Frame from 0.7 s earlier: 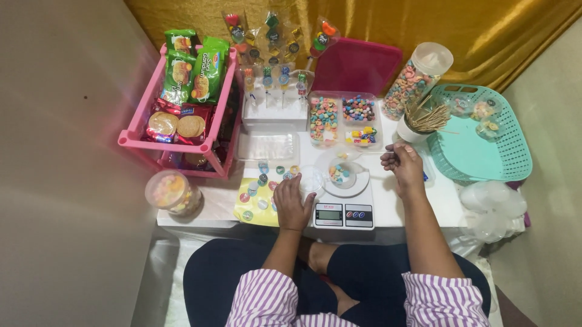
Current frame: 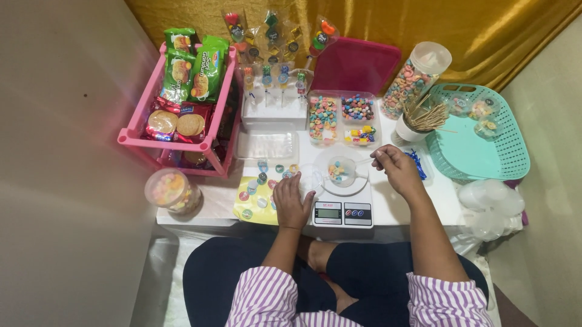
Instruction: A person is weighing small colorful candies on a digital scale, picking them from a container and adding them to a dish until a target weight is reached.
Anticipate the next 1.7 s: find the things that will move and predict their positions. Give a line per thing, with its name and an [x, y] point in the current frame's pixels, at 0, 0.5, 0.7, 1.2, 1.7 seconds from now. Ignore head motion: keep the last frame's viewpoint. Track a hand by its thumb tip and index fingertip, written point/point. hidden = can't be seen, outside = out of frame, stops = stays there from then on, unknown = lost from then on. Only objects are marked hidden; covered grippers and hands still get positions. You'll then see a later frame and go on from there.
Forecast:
clear plastic spoon: [358, 163] [357, 165] [356, 164] [357, 163] [354, 136]
right hand: [379, 154]/[373, 157] [375, 156]/[370, 160] [375, 156]/[370, 159] [374, 155]/[369, 159] [375, 133]/[368, 134]

